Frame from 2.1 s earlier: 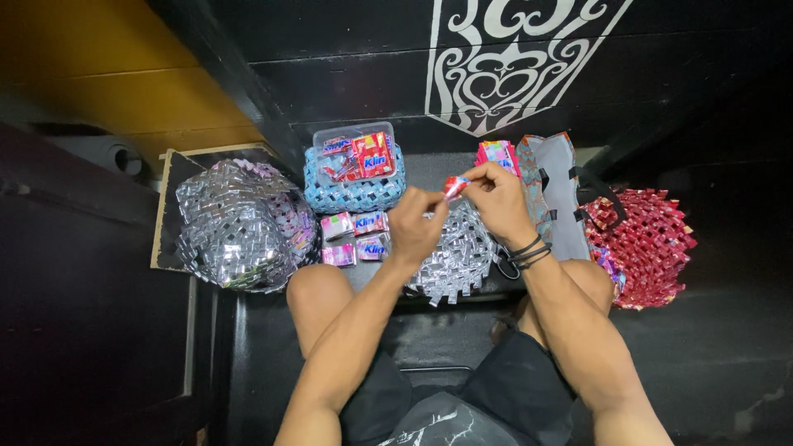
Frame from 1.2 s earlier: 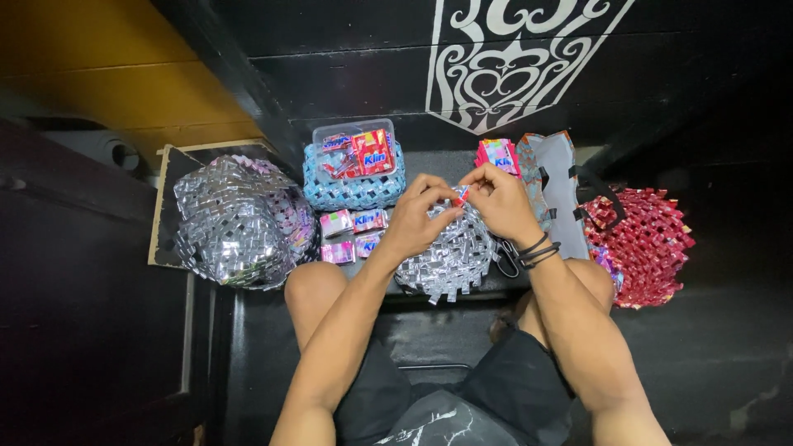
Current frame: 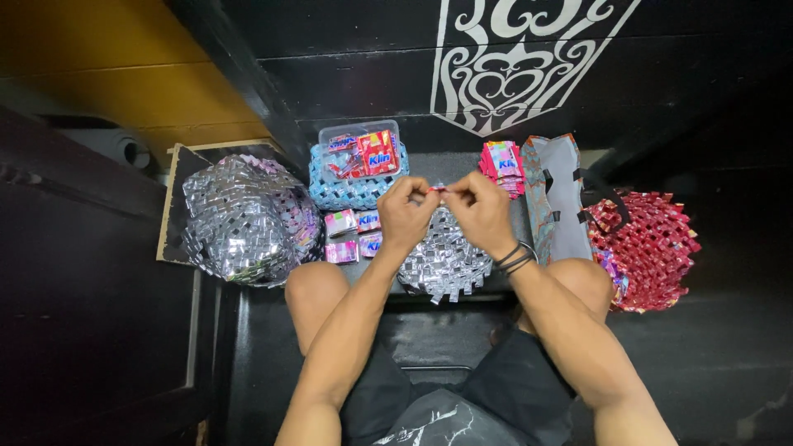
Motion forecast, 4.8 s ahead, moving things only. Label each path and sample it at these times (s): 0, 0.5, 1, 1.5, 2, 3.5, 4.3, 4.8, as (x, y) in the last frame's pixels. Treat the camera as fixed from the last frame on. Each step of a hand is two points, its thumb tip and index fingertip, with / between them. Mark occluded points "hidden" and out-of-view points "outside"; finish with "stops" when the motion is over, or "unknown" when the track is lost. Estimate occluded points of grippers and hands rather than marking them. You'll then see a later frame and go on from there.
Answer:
left hand: (435, 190)/(429, 194) (450, 200)/(441, 182) (428, 191)/(422, 191) (418, 188)/(417, 188) (439, 200)/(441, 192) (425, 195)/(425, 189) (431, 200)/(427, 202) (432, 194)/(438, 202)

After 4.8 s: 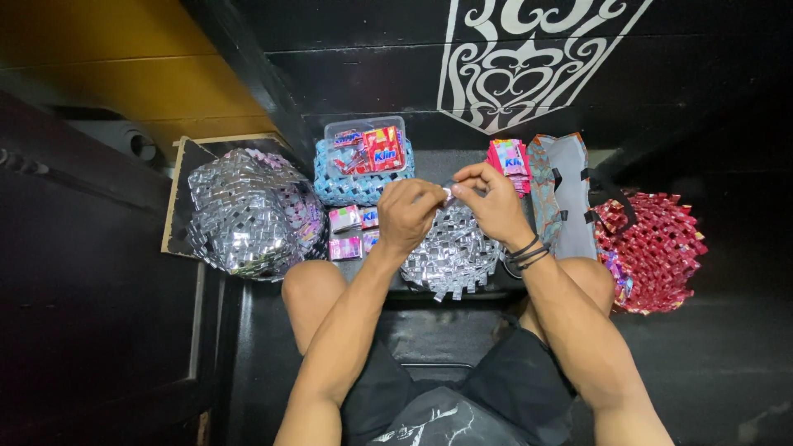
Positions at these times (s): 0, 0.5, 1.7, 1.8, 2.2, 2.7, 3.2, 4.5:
small red and silver foil sachet piece: (447, 192) (440, 187) (438, 185) (438, 183) (439, 185) (440, 187) (441, 190) (440, 177)
left hand: (438, 191)/(444, 199) (428, 186)/(431, 200) (442, 190)/(440, 187) (443, 187)/(440, 184) (441, 191)/(437, 187) (446, 194)/(438, 199) (446, 200)/(435, 205) (435, 185)/(436, 182)
right hand: (454, 189)/(456, 175) (448, 190)/(450, 187) (447, 194)/(451, 193) (448, 192)/(451, 192) (448, 193)/(450, 191) (450, 195)/(451, 196) (449, 199)/(448, 201) (450, 194)/(454, 186)

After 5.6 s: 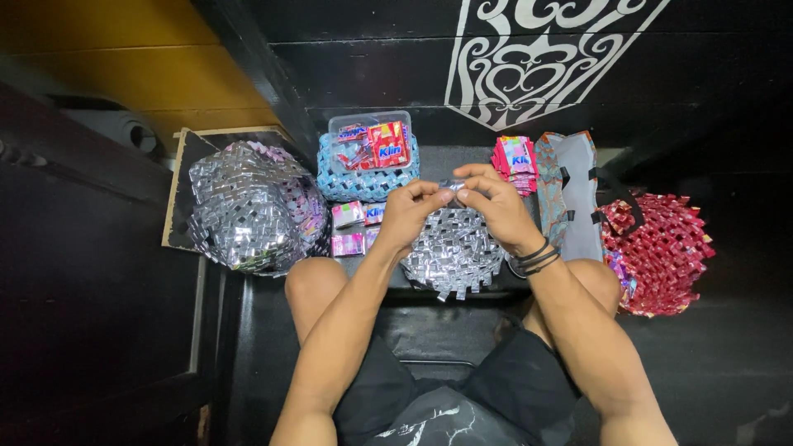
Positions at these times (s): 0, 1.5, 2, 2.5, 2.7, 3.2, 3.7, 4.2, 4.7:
small red and silver foil sachet piece: (452, 190) (458, 189) (463, 199) (460, 206) (456, 193) (456, 194) stops
right hand: (459, 195)/(458, 200) (471, 190)/(467, 192) (479, 193)/(475, 197) (467, 207)/(474, 207) (463, 198)/(465, 187) (458, 200)/(462, 191) (457, 197)/(460, 179) (456, 192)/(457, 177) (455, 194)/(455, 185)

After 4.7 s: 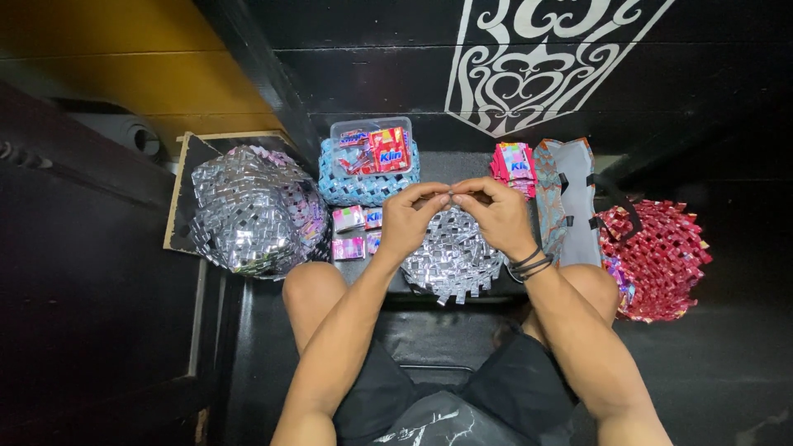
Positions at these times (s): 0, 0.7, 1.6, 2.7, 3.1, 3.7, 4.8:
small red and silver foil sachet piece: (450, 193) (452, 193) (451, 204) (443, 212) (441, 220) (458, 219) (463, 221)
left hand: (450, 198)/(448, 184) (446, 195)/(445, 184) (448, 200)/(448, 194) (441, 192)/(442, 190) (435, 192)/(433, 194) (451, 212)/(452, 212) (462, 222)/(462, 212)
right hand: (454, 197)/(454, 188) (460, 195)/(459, 183) (457, 212)/(459, 209) (450, 215)/(450, 204) (449, 222)/(450, 228) (469, 218)/(455, 203) (467, 220)/(469, 225)

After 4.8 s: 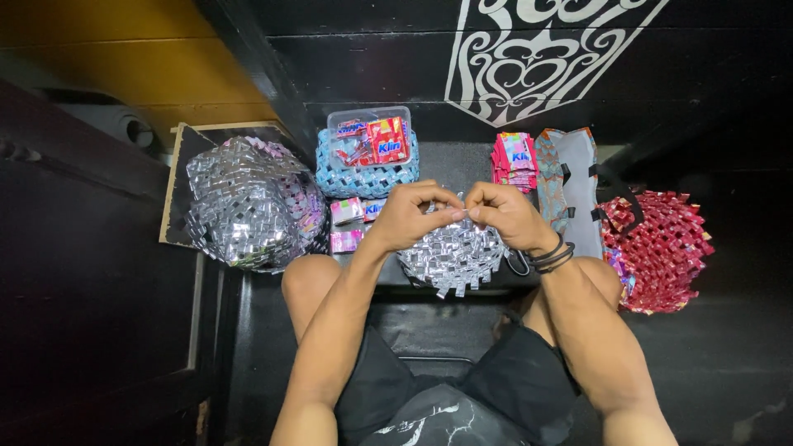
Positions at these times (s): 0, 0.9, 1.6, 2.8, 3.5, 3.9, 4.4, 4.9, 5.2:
left hand: (463, 214)/(463, 204) (459, 201)/(460, 189) (456, 203)/(458, 204) (456, 218)/(447, 215) (460, 214)/(461, 199) (452, 206)/(453, 204) (454, 220)/(454, 220) (453, 215)/(455, 213) (446, 213)/(453, 213)
right hand: (468, 212)/(470, 218) (473, 204)/(474, 206) (469, 205)/(474, 210) (462, 217)/(466, 218) (462, 212)/(467, 218) (459, 213)/(463, 218) (464, 216)/(468, 223) (466, 212)/(460, 203) (459, 219)/(455, 216)

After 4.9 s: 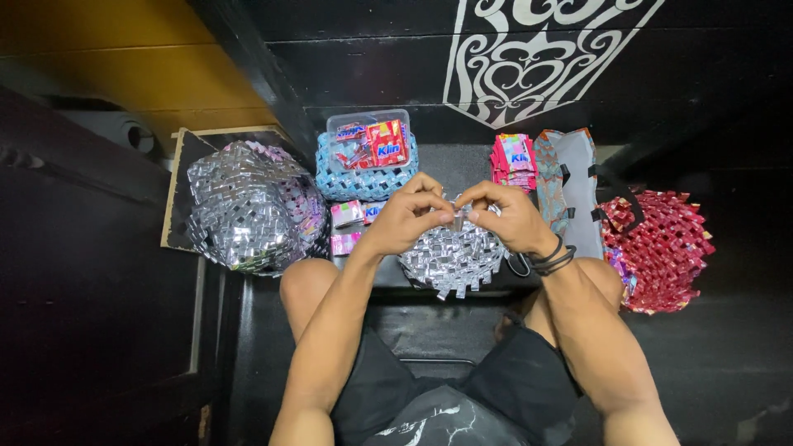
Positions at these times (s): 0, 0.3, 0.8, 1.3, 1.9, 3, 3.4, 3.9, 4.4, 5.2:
small red and silver foil sachet piece: (460, 217) (451, 219) (454, 210) (449, 208) (450, 214) (459, 222) (452, 196) (448, 192) stops
left hand: (452, 216)/(454, 214) (446, 214)/(452, 214) (450, 211)/(443, 209) (446, 207)/(447, 192) (452, 220)/(451, 203) (453, 218)/(451, 220) (453, 206)/(444, 190) (449, 202)/(441, 188) (444, 199)/(441, 185) (441, 195)/(439, 183)
right hand: (466, 213)/(459, 205) (459, 220)/(454, 217) (460, 212)/(467, 215) (456, 213)/(457, 213) (457, 221)/(462, 221) (466, 216)/(471, 220) (464, 203)/(463, 183) (460, 199)/(463, 182) (462, 194)/(464, 183) (461, 192)/(460, 184)

